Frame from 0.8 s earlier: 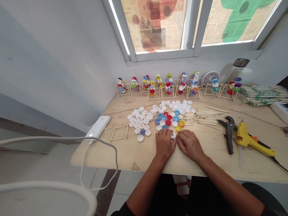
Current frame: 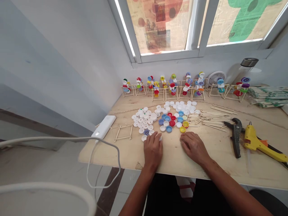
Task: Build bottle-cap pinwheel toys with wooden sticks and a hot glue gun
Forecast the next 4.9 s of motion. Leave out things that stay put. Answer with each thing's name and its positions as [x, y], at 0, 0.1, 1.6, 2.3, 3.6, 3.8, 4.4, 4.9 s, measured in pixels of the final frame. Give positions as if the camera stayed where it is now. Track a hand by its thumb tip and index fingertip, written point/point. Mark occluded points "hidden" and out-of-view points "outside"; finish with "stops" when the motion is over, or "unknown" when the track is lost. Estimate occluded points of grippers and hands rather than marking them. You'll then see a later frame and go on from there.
white bottle cap with center hole: [160, 138] [159, 138] [159, 138] [169, 140] stops
left hand: [159, 142]/[161, 135] [156, 140]/[158, 134] [160, 141]/[159, 136] [158, 134]/[158, 131] [156, 112]/[157, 113] [147, 112]/[148, 112] [146, 114]/[147, 115] [137, 111]/[138, 110]
right hand: [184, 141]/[180, 142] [184, 141]/[180, 142] [183, 141]/[180, 142] [183, 141]/[180, 142] [175, 126]/[171, 125] [164, 113]/[162, 112] [145, 108]/[145, 105] [143, 111]/[145, 108]

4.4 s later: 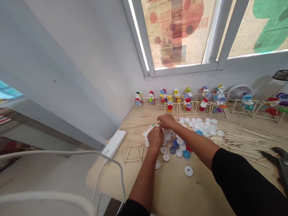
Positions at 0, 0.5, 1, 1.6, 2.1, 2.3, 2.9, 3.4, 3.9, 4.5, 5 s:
white bottle cap with green print: [152, 127] [154, 128] hidden hidden hidden hidden hidden [187, 120] hidden hidden hidden
plain white bottle cap: hidden [157, 125] [172, 120] [173, 124] hidden hidden hidden hidden hidden hidden hidden
left hand: [160, 132]/[161, 133] [151, 130]/[152, 128] [154, 127]/[153, 125] [157, 126]/[154, 125] [153, 128]/[153, 125] [153, 127]/[151, 125] [153, 127]/[152, 125] [187, 123]/[187, 118] [158, 132]/[161, 133] [157, 138]/[158, 137] [157, 135]/[158, 136]
right hand: [158, 124]/[159, 121] [157, 128]/[158, 124] [173, 124]/[170, 120] [178, 126]/[175, 124] [156, 127]/[157, 124] [157, 128]/[157, 125] [156, 127]/[157, 123] [195, 121]/[191, 119] [188, 123]/[185, 121] [168, 131]/[168, 130] [165, 130]/[166, 128]

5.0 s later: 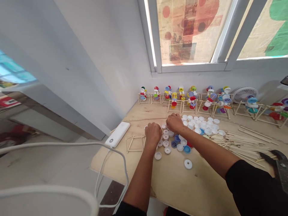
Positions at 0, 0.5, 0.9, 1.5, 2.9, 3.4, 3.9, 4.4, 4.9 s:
left hand: [160, 129]/[160, 130] [178, 134]/[179, 135] [178, 126]/[178, 123] [163, 127]/[164, 123] [171, 123]/[171, 124] [173, 131]/[175, 132] [171, 135]/[170, 133] [169, 133]/[169, 131] [160, 147]/[162, 142]
right hand: [167, 126]/[169, 124] [173, 119]/[175, 118] [196, 118]/[196, 119] [173, 135]/[169, 133] [179, 125]/[176, 122] [179, 124]/[176, 121] [179, 125]/[176, 122] [176, 131]/[172, 127] [176, 134]/[171, 133]

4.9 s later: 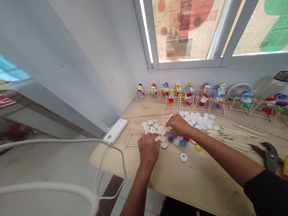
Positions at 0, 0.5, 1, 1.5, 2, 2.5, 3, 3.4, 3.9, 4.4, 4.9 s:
plain white bottle cap: hidden hidden hidden hidden hidden hidden hidden [165, 119] [204, 176] [206, 173] [191, 171]
left hand: [157, 141]/[158, 137] [157, 156]/[159, 158] [154, 152]/[157, 152] [144, 127]/[145, 122] [151, 122]/[150, 120] [153, 121]/[152, 119] [153, 119]/[151, 116] [161, 119]/[162, 121] [198, 172]/[202, 177] [183, 166]/[182, 156] [192, 175]/[191, 168]
right hand: [172, 130]/[167, 128] [168, 153]/[170, 155] [163, 148]/[163, 151] [165, 131]/[164, 130] [165, 130]/[163, 130] [164, 131]/[162, 131] [163, 131]/[161, 130] [171, 127]/[168, 120] [206, 181]/[200, 170] [206, 178]/[203, 170] [192, 174]/[190, 169]

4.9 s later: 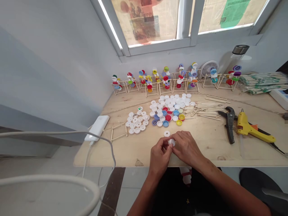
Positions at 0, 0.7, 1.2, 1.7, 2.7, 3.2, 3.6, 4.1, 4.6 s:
white bottle cap with center hole: [167, 134] [167, 134] [167, 134] [169, 135] [172, 135] [178, 134] [178, 135] [181, 136] [180, 136]
plain white bottle cap: [171, 142] [168, 144] [172, 102] hidden hidden hidden hidden hidden hidden
thin wooden stick: hidden hidden hidden hidden hidden [191, 124] [190, 131] [186, 136] [187, 135]
left hand: [172, 145]/[172, 140] [168, 145]/[168, 142] [165, 140]/[165, 132] [168, 138]/[168, 134] [171, 139]/[170, 135] [178, 138]/[177, 134] [179, 139]/[177, 133] [180, 140]/[180, 133] [180, 140]/[180, 134]
right hand: [173, 144]/[171, 141] [171, 146]/[169, 143] [172, 107]/[172, 102] [207, 118]/[204, 117] [193, 119]/[192, 121] [196, 124]/[195, 126] [193, 131]/[194, 133] [190, 137]/[190, 138] [192, 134]/[191, 136]

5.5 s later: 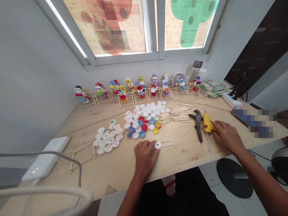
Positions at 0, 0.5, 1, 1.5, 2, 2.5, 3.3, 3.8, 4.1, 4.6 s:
yellow hot glue gun: [210, 125] [211, 126] [220, 129] [181, 154] [174, 153] [171, 152] stops
right hand: [215, 131]/[213, 123] [216, 130]/[212, 124] [205, 131]/[201, 128] [179, 155]/[177, 152] [175, 157]/[178, 159] [174, 158]/[178, 162] stops

